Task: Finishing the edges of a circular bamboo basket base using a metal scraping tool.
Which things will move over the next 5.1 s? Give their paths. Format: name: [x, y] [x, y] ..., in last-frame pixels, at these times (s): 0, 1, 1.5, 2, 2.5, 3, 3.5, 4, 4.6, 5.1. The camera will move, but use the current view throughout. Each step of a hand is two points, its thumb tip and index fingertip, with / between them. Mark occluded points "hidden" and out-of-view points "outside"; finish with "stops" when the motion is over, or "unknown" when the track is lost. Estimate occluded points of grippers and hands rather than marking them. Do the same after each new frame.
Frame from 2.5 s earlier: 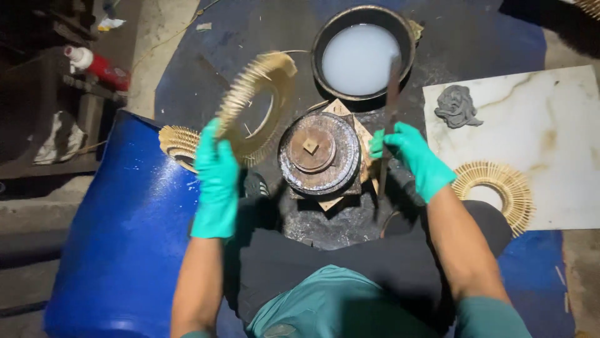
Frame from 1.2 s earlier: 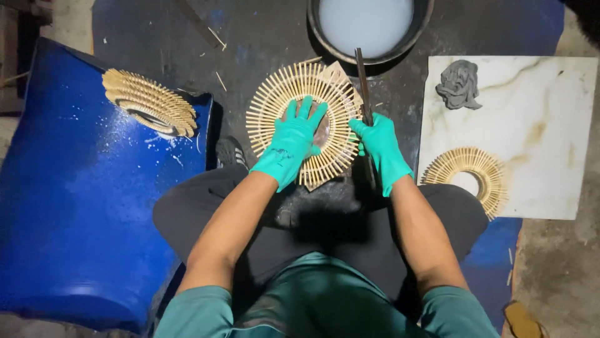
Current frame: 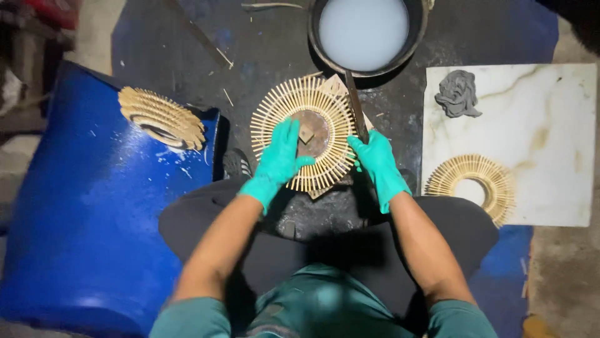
round spoked bamboo basket base: [305, 133] [300, 142] [311, 151] [320, 157] [320, 160] [321, 159] [317, 157] [321, 151] [313, 149] [319, 154]
long dark metal scraping blade: [359, 122] [371, 144] [373, 141] [385, 133] [371, 137] [358, 109] stops
left hand: [311, 163]/[293, 120] [236, 126]/[265, 120] [275, 144]/[267, 136] [278, 171]/[263, 163] [298, 155]/[269, 127] [299, 158]/[264, 134] [318, 114]/[310, 112] [309, 112]/[307, 111] [289, 142]/[271, 111] [314, 157]/[302, 111]
right hand: [350, 136]/[354, 132] [360, 130]/[351, 131] [362, 140]/[360, 143] [375, 133]/[374, 135] [373, 156]/[380, 153] [361, 137]/[375, 143] [324, 115]/[337, 117] [330, 104]/[339, 105] [366, 75]/[380, 89] [329, 116]/[342, 119]

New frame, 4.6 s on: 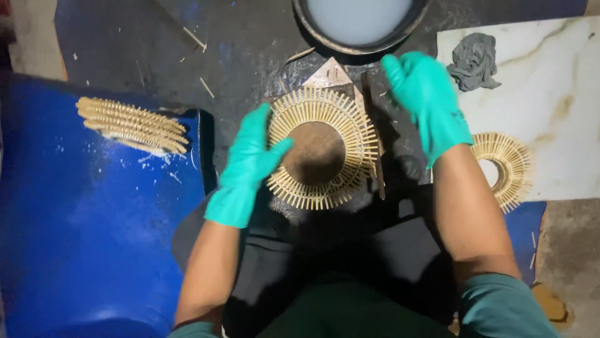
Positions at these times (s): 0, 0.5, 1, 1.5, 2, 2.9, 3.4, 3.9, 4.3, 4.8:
round spoked bamboo basket base: [317, 150] [323, 154] [318, 159] [329, 158] [321, 144] [316, 153] [318, 151] [323, 151] [322, 155] [320, 150]
left hand: [288, 143]/[264, 106] [318, 159]/[301, 102] [309, 164]/[288, 107] [303, 157]/[281, 110] [305, 148]/[266, 96] [314, 157]/[294, 105] [314, 162]/[292, 105] [317, 161]/[301, 103] [293, 154]/[276, 119] [305, 153]/[278, 103]
right hand: [382, 60]/[396, 76] [333, 107]/[348, 110] [344, 110]/[359, 120] [392, 88]/[404, 97] [366, 116]/[376, 132] [324, 103]/[344, 102] [352, 107]/[370, 112] [335, 106]/[351, 108] [378, 73]/[385, 93] [357, 100]/[371, 104]

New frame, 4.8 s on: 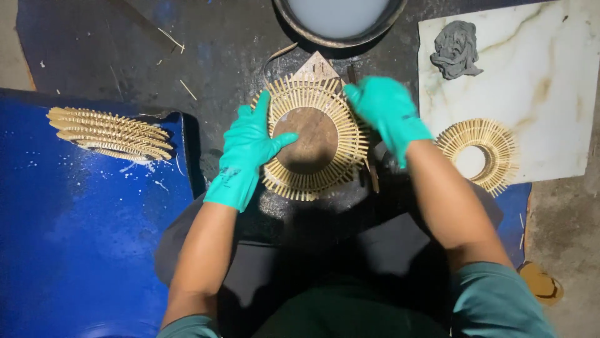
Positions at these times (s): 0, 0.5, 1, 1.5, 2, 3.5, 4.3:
round spoked bamboo basket base: [309, 139] [313, 144] [310, 144] [303, 134] [299, 133] [298, 125] [300, 114]
long dark metal scraping blade: [352, 75] [356, 88] [359, 97] [361, 105] [369, 113] [403, 122] [403, 116]
flat wooden stick: [373, 175] hidden hidden hidden hidden [379, 117] [370, 116]
left hand: [294, 142]/[264, 91] [305, 149]/[282, 94] [304, 150]/[277, 98] [291, 158]/[267, 116] [284, 156]/[262, 122] [316, 149]/[292, 107] [309, 146]/[306, 105]
right hand: [345, 86]/[359, 90] [314, 95]/[332, 93] [319, 87]/[336, 84] [354, 128]/[389, 115] [363, 128]/[371, 124] [391, 128]/[405, 127] [380, 125]/[402, 130]

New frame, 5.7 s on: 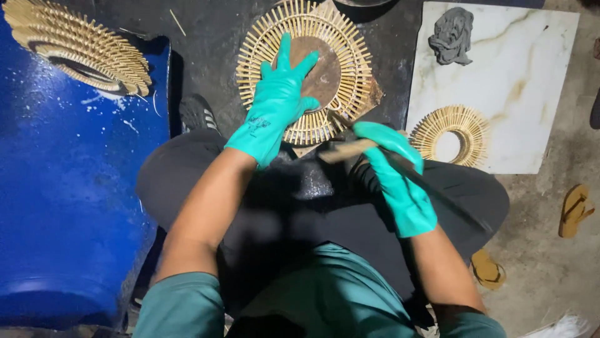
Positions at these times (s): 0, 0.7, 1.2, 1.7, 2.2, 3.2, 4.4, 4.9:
long dark metal scraping blade: [411, 174] [414, 168] [419, 162] [424, 167] [419, 100] [369, 183] [435, 84] [396, 78]
flat wooden stick: [354, 148] [358, 141] [362, 134] [368, 138] [391, 96] [364, 145] [402, 80] [377, 86]
left hand: [312, 113]/[316, 57] [307, 113]/[321, 69] [301, 109]/[320, 76] [302, 114]/[321, 75] [312, 120]/[322, 68] [324, 106]/[307, 50] [319, 109]/[303, 51] [317, 118]/[314, 55]
right hand: [368, 148]/[364, 131] [373, 143]/[370, 126] [375, 140]/[374, 124] [378, 140]/[377, 124] [400, 105]/[419, 100] [373, 155]/[361, 158] [415, 94]/[420, 103] [385, 92]/[404, 94]

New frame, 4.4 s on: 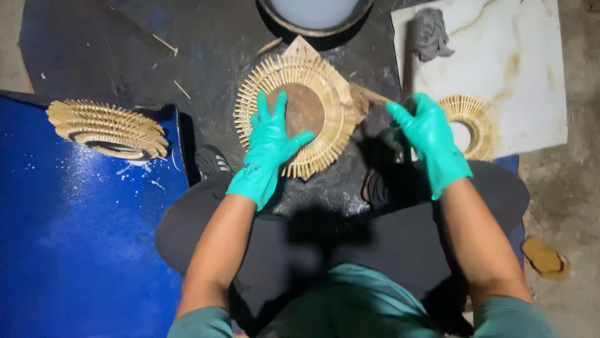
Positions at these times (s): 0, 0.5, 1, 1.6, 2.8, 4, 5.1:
round spoked bamboo basket base: [295, 115] [298, 112] [296, 114] [296, 118] [297, 113] [290, 124] [284, 106]
long dark metal scraping blade: [408, 94] [376, 94] [385, 177] [378, 182] [368, 189] [386, 97] [363, 87]
flat wooden stick: [377, 98] [361, 105] [367, 153] [353, 163] [353, 168] [357, 109] [342, 106]
left hand: [309, 140]/[284, 94] [309, 149]/[293, 95] [309, 148]/[290, 96] [310, 149]/[294, 96] [318, 136]/[290, 86] [302, 151]/[279, 109] [302, 138]/[280, 88]
right hand: [391, 107]/[400, 113] [369, 109]/[389, 105] [376, 154]/[367, 145] [366, 157]/[358, 150] [364, 166]/[354, 168] [373, 108]/[390, 101] [357, 102]/[373, 94]

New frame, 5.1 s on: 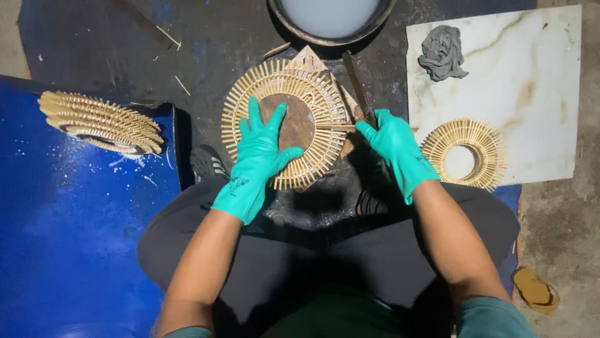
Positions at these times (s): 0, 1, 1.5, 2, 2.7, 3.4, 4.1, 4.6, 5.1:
round spoked bamboo basket base: [285, 123] [284, 131] [287, 130] [290, 125] [289, 131] [289, 133] [292, 134] [289, 134] [287, 134]
long dark metal scraping blade: [367, 110] [399, 194] [404, 197] [405, 196] [402, 196] [385, 123] [381, 113] [382, 204] [378, 216]
flat wooden stick: [344, 127] [332, 180] [336, 182] [338, 176] [338, 178] [359, 134] [359, 125] [356, 186] [354, 184]
left hand: [300, 157]/[282, 105] [296, 159]/[293, 111] [295, 158]/[298, 117] [297, 160]/[298, 117] [297, 161]/[297, 119] [302, 162]/[291, 113] [301, 165]/[285, 115] [301, 163]/[283, 113] [301, 164]/[280, 114]
right hand: [359, 124]/[376, 117] [344, 174]/[337, 165] [349, 177]/[341, 167] [350, 179]/[341, 168] [353, 175]/[345, 165] [362, 132]/[384, 126] [364, 125]/[384, 125] [370, 178]/[365, 160] [367, 178]/[364, 163]

